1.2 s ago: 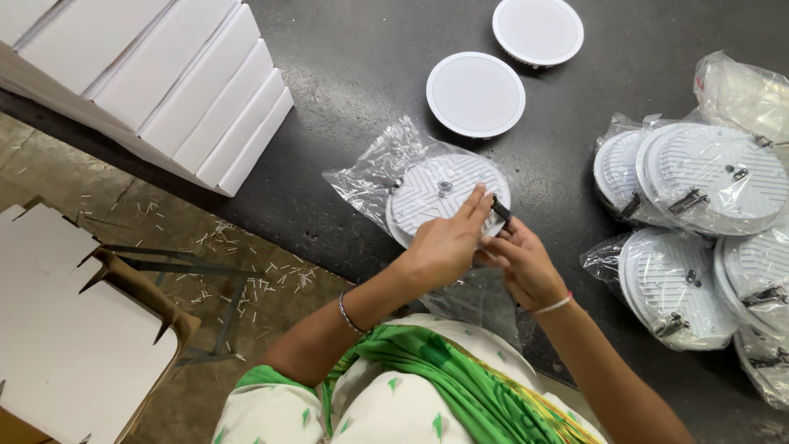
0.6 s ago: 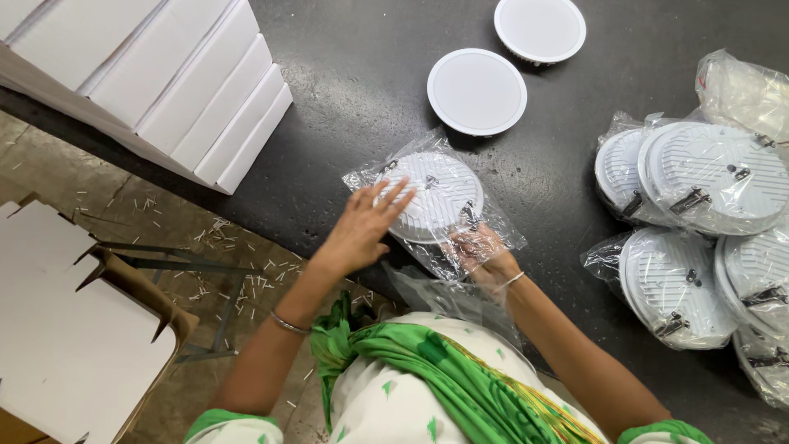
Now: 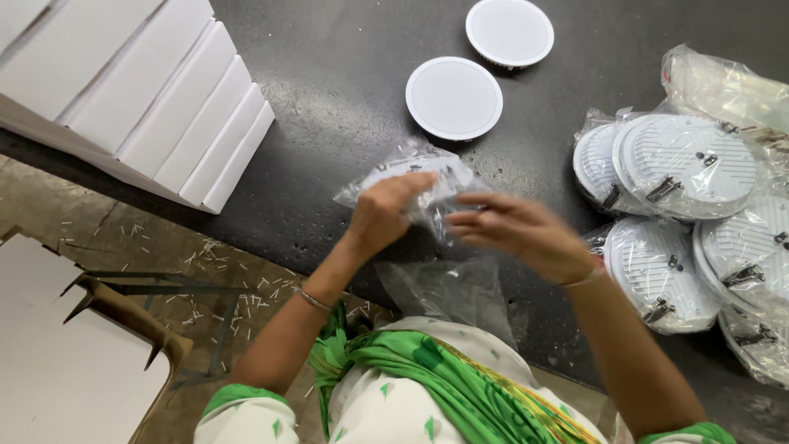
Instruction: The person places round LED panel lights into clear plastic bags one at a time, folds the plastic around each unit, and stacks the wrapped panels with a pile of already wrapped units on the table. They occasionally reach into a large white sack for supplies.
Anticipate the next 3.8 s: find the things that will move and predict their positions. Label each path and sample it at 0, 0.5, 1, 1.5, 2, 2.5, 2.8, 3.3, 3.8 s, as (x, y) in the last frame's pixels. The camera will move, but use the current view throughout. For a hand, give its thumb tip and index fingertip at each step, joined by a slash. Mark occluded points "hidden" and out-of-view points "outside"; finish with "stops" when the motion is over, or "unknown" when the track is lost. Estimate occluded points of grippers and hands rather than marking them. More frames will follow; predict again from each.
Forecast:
round white LED panel in clear plastic bag: (419, 187) (456, 235) (460, 248) (446, 259) (446, 268) (457, 273) (489, 238) outside (773, 221)
empty clear plastic bag: (449, 294) (449, 294) (449, 294) (449, 294) (449, 294) (449, 294) (449, 294) (449, 294) (437, 273)
left hand: (421, 194)/(432, 176) (449, 199)/(444, 196) (456, 189)/(452, 167) (507, 229)/(466, 162) (455, 199)/(453, 193) (446, 233)/(456, 218) (442, 211)/(428, 162) (423, 291)/(429, 266) (430, 228)/(404, 227)
right hand: (499, 222)/(473, 208) (481, 191)/(468, 183) (469, 210)/(465, 176) (466, 229)/(461, 192) (471, 210)/(463, 201) (461, 221)/(458, 225) (510, 220)/(517, 205) (786, 284)/(787, 281) (600, 246)/(613, 234)

